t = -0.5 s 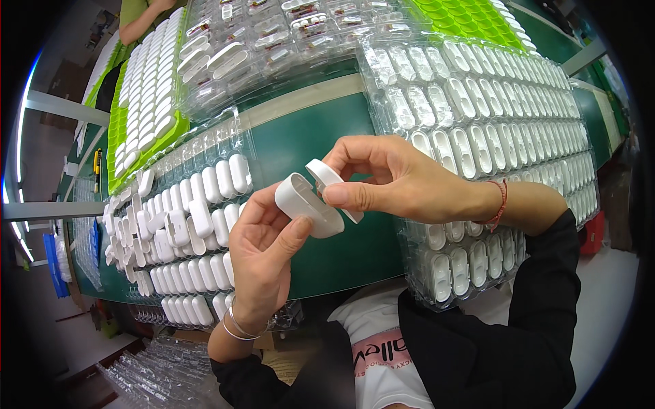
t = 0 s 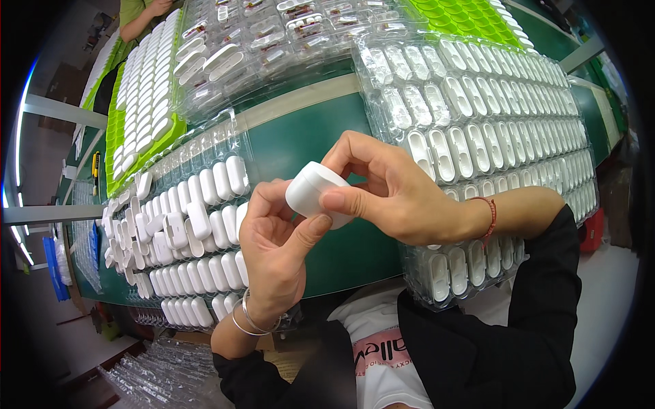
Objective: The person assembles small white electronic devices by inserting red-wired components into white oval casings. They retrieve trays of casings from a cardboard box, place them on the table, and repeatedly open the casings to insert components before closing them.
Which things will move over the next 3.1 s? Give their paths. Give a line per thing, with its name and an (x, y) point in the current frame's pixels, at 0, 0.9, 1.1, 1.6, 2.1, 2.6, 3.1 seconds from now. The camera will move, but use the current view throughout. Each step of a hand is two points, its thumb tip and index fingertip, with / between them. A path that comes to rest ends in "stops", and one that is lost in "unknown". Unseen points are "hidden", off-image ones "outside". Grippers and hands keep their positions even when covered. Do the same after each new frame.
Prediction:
white earbud case shell: (319, 201) (290, 214) (234, 189) (185, 88) (187, 90) (228, 63) (228, 63)
white earbud case lid: (325, 180) (300, 183) (239, 154) (181, 78) (185, 79) (221, 54) (221, 54)
white earbud case shell: (144, 184) (144, 184) (144, 184) (144, 184) (143, 184) (172, 154) (283, 163)
left hand: (326, 220)/(302, 189) (291, 229)/(272, 202) (250, 203)/(228, 180) (227, 254)/(206, 235) (145, 196)/(141, 190) (171, 162)/(162, 147) (264, 168)/(276, 151)
right hand: (323, 202)/(325, 187) (315, 167)/(307, 135) (278, 206)/(267, 184) (203, 82)/(198, 83) (209, 90)/(211, 87) (441, 41)/(445, 44) (449, 47)/(459, 45)

